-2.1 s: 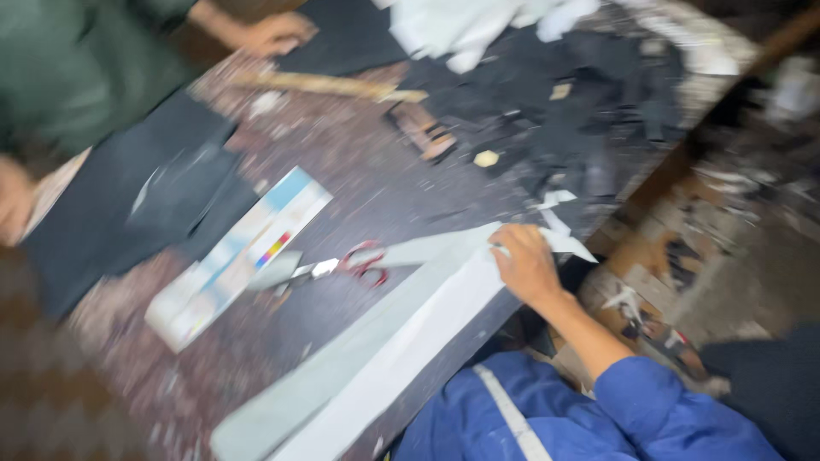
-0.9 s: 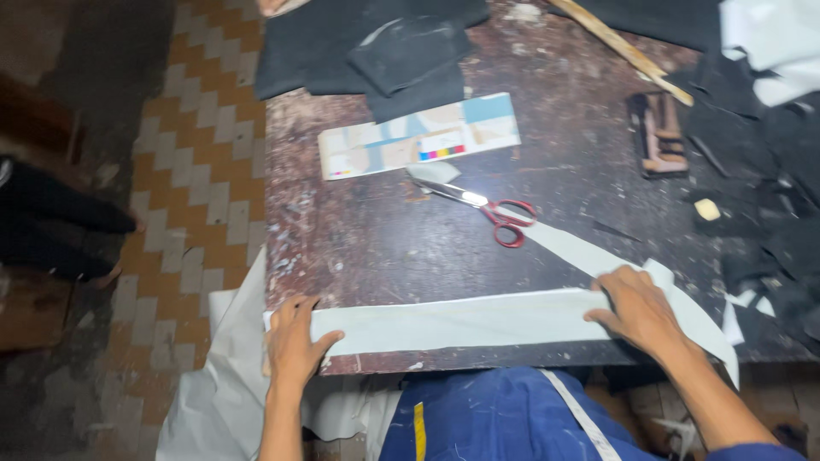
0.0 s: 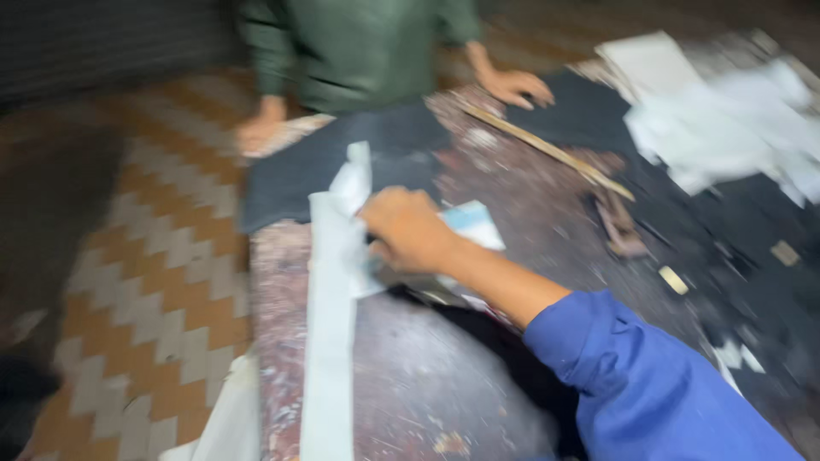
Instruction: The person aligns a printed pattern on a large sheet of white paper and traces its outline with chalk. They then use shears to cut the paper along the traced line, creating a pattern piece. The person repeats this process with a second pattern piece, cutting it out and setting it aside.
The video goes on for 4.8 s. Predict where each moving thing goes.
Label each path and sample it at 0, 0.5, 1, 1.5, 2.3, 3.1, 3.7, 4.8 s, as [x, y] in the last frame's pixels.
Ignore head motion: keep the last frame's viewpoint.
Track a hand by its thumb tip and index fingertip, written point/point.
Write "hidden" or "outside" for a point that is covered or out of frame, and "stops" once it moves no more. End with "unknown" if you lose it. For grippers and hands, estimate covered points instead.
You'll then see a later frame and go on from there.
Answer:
red-handled shears: [477, 311] [472, 313] [750, 244] stops
large irregular white sheet: [698, 134] [698, 134] [698, 134] [698, 134] [817, 32] [613, 294] [527, 369] [521, 359]
long pale grey strip: [333, 333] [316, 325] stops
long white strip: [352, 182] [340, 230] stops
long curved white offcut: [637, 364] [637, 364] [680, 357] hidden hidden hidden hidden hidden
small angular white scrap: [423, 284] [423, 284] [423, 284] [440, 296] hidden hidden hidden hidden
left hand: [351, 445]/[339, 431] [471, 366]/[455, 349] [634, 324]/[623, 315] [598, 267]/[572, 237] [520, 338]/[509, 332] [491, 349]/[479, 350] [413, 408]/[381, 393] [389, 402]/[382, 411]
right hand: [387, 246]/[370, 217] [504, 331]/[507, 309] [772, 243]/[790, 233] outside outside [818, 236]/outside [627, 330]/[639, 304] [653, 312]/[647, 307]

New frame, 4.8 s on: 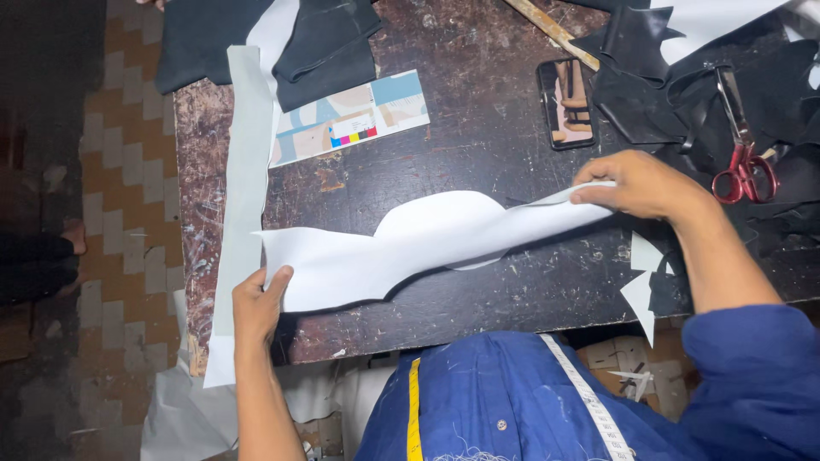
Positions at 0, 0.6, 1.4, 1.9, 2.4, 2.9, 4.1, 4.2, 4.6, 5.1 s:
long printed cardboard pattern: [348, 118] [348, 118] [348, 118] [336, 113] [454, 107] [566, 146] [478, 238] [477, 238] [473, 239] [459, 239]
large irregular white sheet: [429, 241] [437, 158] [450, 222] [479, 188] stops
left hand: [289, 268]/[287, 275] [264, 221]/[269, 211] [379, 247]/[360, 214] [291, 213]/[259, 195] [369, 212]/[326, 181] [511, 284]/[468, 194] [308, 247]/[251, 253] [308, 251]/[241, 254] [310, 254]/[239, 257] [313, 256]/[250, 247]
right hand: [577, 204]/[577, 198] [607, 123]/[605, 115] [509, 206]/[516, 182] [404, 136]/[380, 62] [534, 161]/[534, 118] [505, 298]/[508, 232] [619, 249]/[639, 227] [616, 249]/[635, 229] [614, 247]/[631, 230] [612, 240]/[632, 230]

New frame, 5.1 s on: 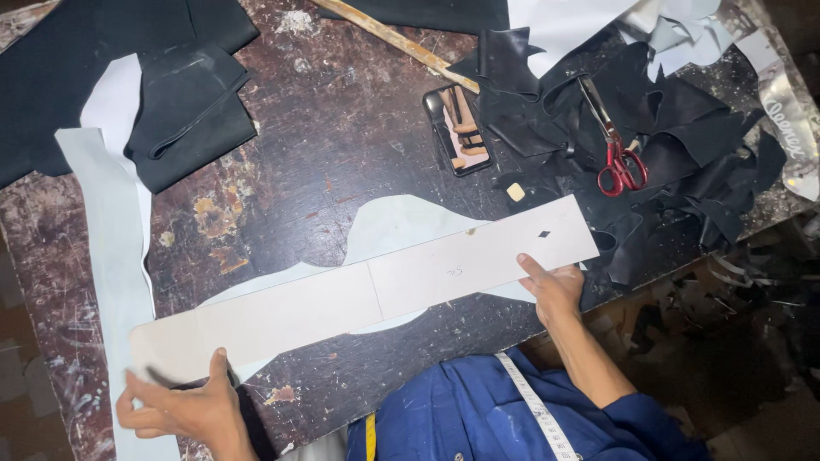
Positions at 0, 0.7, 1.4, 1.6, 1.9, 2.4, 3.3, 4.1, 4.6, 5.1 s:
long printed cardboard pattern: [378, 289] [372, 287] [348, 296] [357, 285] [373, 284] [383, 288] [402, 335] [398, 324] stops
small pale yellow chalk: [515, 192] [514, 187] [211, 293] [232, 292] [397, 251] [572, 201] hidden hidden hidden hidden
left hand: [217, 355]/[128, 377] [297, 319]/[219, 311] [292, 327]/[201, 324] [300, 322]/[209, 320] [307, 319]/[215, 319] [260, 325]/[194, 325] [183, 409]/[164, 401] [189, 387]/[163, 393] [187, 393]/[168, 390] [197, 390]/[144, 397]
right hand: [520, 258]/[535, 242] [493, 195]/[498, 189] [164, 322]/[154, 314] [200, 312]/[189, 307] [380, 264]/[370, 256] [567, 207]/[567, 197] [590, 262]/[592, 264] [577, 263]/[581, 265] stops

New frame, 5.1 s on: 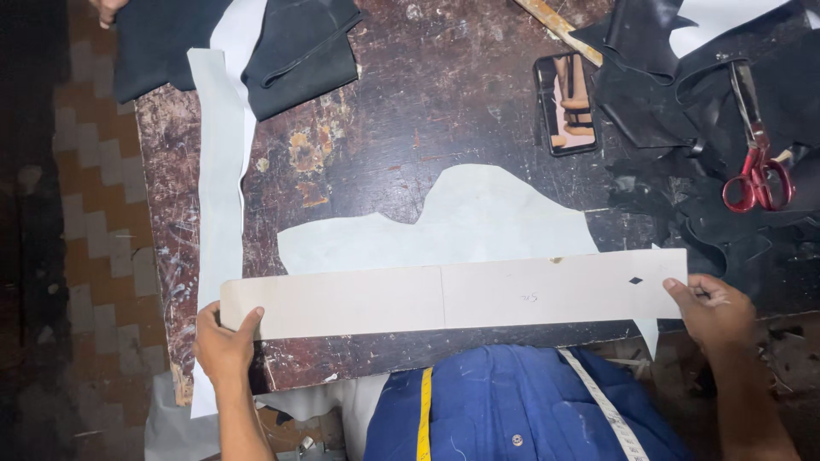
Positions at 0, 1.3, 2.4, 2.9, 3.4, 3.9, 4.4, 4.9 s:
red-handled shears: [756, 143] [756, 143] [756, 143] [756, 143] [756, 143] [756, 143] [750, 149] [747, 181]
long printed cardboard pattern: [451, 296] [422, 299] [441, 295] [454, 301] [619, 217] outside stops
large irregular white sheet: [461, 224] [461, 224] [461, 224] [461, 224] [457, 239] [438, 221] [431, 228] [426, 229]
small pale yellow chalk: hidden [284, 276] [641, 249] hidden hidden hidden hidden hidden
left hand: [262, 306]/[220, 301] [354, 311]/[272, 287] [363, 309]/[283, 289] [309, 302]/[266, 287] [314, 248]/[278, 246] [433, 239]/[425, 231] [570, 308]/[536, 276] [561, 297]/[545, 278]
right hand: [668, 280]/[673, 284] [283, 281]/[272, 273] [624, 252]/[620, 233] [582, 304]/[590, 268] unknown

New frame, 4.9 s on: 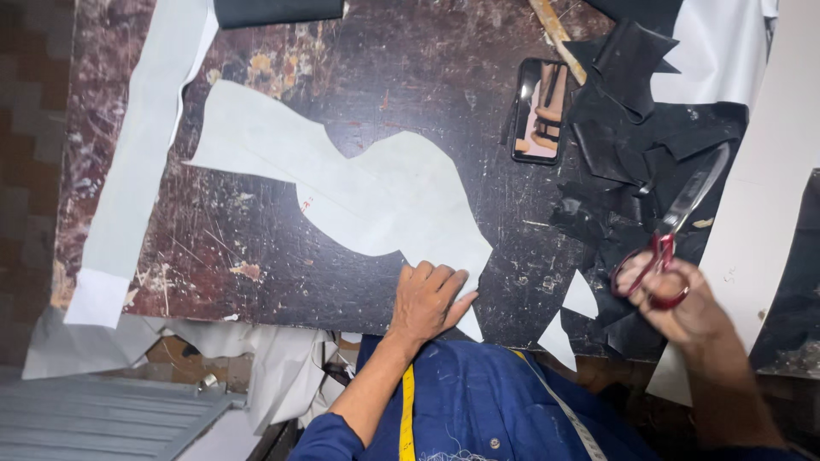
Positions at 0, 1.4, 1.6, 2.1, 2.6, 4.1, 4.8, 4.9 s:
red-handled shears: [666, 233] [503, 262] [501, 262] [472, 241] [439, 222] [426, 265] [386, 254] [380, 248]
large irregular white sheet: [372, 199] [380, 204] [387, 205] [393, 203] [395, 207] [366, 203] stops
left hand: [473, 297]/[464, 275] [464, 300]/[476, 284] [465, 300]/[478, 284] [462, 302]/[477, 288] [462, 301]/[478, 288] [397, 251]/[363, 223] [364, 248]/[363, 229] [362, 247]/[362, 228]
right hand: [649, 274]/[640, 273] [510, 298]/[542, 301] [506, 297]/[538, 299] [481, 276]/[513, 275] [455, 261]/[489, 257] [452, 289]/[461, 312] [401, 290]/[414, 308] [392, 285]/[407, 302]

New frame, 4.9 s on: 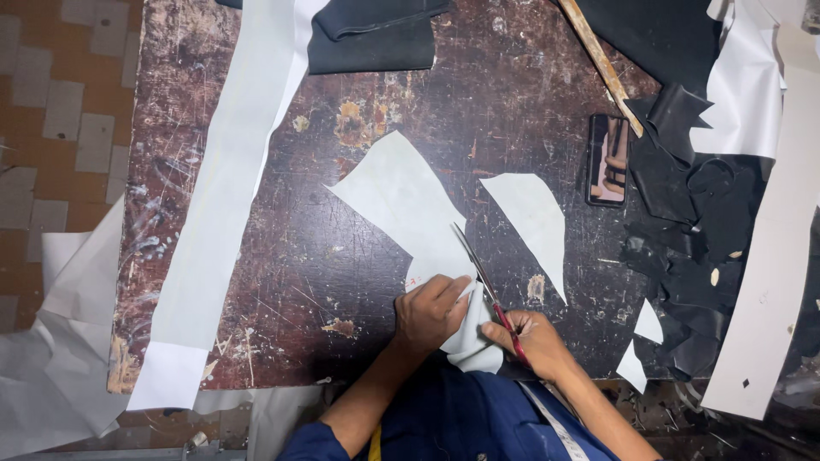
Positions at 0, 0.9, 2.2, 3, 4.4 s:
red-handled shears: [491, 297] [481, 275] [446, 205] [594, 269] [594, 284]
large irregular white sheet: [425, 243] [426, 241] [422, 235] [432, 252] [403, 218]
rounded white offcut: [533, 222] [533, 222] [533, 222] [621, 253] [647, 274]
thin white sliver: hidden hidden hidden [566, 243] [588, 262]
left hand: [466, 296]/[468, 278] [462, 301]/[466, 281] [460, 300]/[465, 286] [461, 330]/[490, 296] [363, 142]/[359, 87]
right hand: [484, 329]/[495, 345] [474, 300]/[484, 321] [434, 220]/[458, 247] [564, 285]/[574, 311] [572, 305]/[586, 322]

